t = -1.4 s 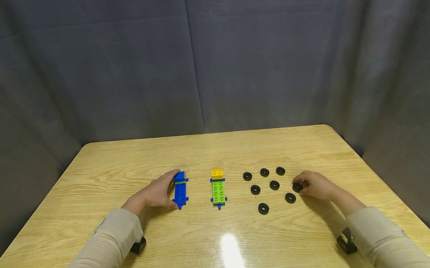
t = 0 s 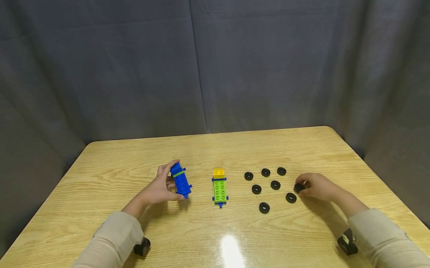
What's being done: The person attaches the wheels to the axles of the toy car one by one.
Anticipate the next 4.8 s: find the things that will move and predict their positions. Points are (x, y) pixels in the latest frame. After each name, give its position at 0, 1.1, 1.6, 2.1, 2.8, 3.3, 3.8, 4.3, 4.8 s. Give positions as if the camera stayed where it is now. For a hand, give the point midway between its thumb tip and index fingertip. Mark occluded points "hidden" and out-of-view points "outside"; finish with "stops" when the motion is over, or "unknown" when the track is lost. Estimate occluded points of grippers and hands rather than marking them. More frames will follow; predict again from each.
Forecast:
blue toy car chassis: (181, 181) (185, 178) (185, 177) (188, 180) (200, 185) (206, 188) (213, 191) (219, 195) (224, 196)
black toy wheel: (299, 188) (294, 180) (286, 178) (279, 178) (266, 179) (258, 180) (253, 180) (249, 179) (244, 180)
left hand: (185, 175) (188, 165) (186, 162) (189, 163) (201, 168) (207, 169) (214, 172) (221, 176) (225, 177)
right hand: (293, 186) (290, 177) (282, 177) (275, 177) (263, 178) (255, 178) (250, 178) (247, 178) (243, 179)

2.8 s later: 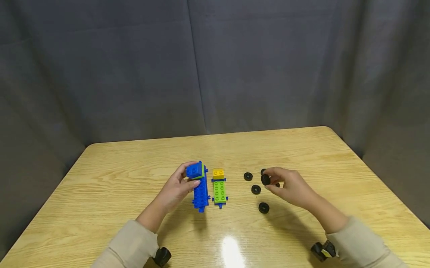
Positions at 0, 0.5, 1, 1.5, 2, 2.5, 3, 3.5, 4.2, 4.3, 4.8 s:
blue toy car chassis: (200, 186) (206, 188) (213, 192) (219, 196) (224, 197) stops
black toy wheel: (265, 179) (257, 180) (253, 181) (248, 180) (244, 180) (240, 181) (238, 183) (238, 183) (236, 183) stops
left hand: (200, 169) (206, 170) (214, 173) (221, 177) (225, 178) stops
right hand: (263, 178) (254, 178) (250, 179) (246, 179) (242, 179) (239, 179) (237, 180) stops

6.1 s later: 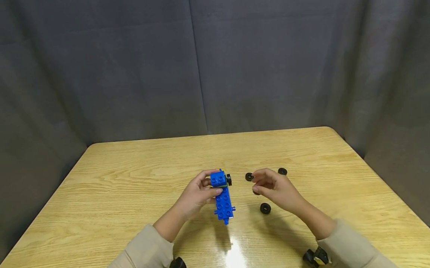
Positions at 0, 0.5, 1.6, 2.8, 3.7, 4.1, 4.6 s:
black toy wheel: (293, 198) (293, 198) (293, 198) (292, 198) (291, 197) (291, 196) (289, 190)
right hand: (251, 179) (265, 179) (288, 182) (287, 193) (286, 196) (286, 194) (284, 187)

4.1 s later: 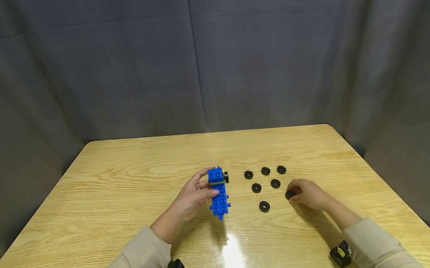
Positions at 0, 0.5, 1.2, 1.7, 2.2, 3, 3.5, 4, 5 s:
black toy wheel: (226, 177) (225, 176) (223, 175) (224, 175) (223, 175) (223, 173) (226, 171) (227, 169) (228, 168)
black toy wheel: (290, 194) (288, 188) (273, 188) (265, 189) (258, 190) (252, 193) (247, 192) (242, 192) (239, 195)
right hand: (285, 192) (283, 185) (269, 186) (262, 187) (255, 189) (249, 191) (243, 189) (239, 189) (237, 191)

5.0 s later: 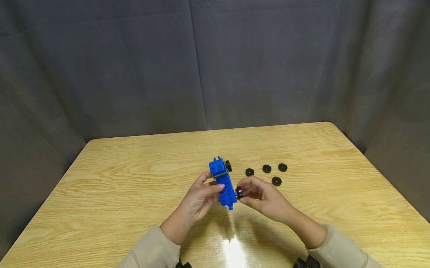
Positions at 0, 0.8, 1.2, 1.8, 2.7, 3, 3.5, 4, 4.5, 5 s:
blue toy car chassis: (224, 184) (224, 185) (224, 185) (226, 185) (225, 185) (224, 181) (226, 183) (227, 185) (227, 187) (225, 193)
black toy wheel: (228, 166) (227, 168) (228, 167) (228, 166) (229, 166) (229, 164) (231, 164) (231, 167) (231, 170) (229, 175)

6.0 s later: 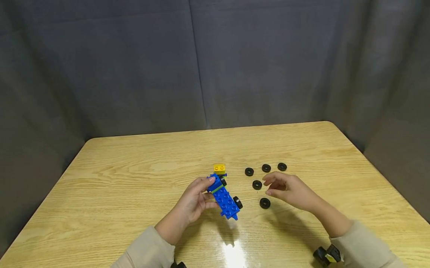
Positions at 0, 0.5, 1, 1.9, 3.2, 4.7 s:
blue toy car chassis: (224, 197) (221, 198) (224, 195) (225, 193) (226, 188) (223, 188)
black toy wheel: (238, 203) (236, 203) (240, 193) (240, 185) (238, 176) (223, 171)
right hand: (262, 183) (273, 174) (279, 168) (281, 165) (277, 167) (274, 166)

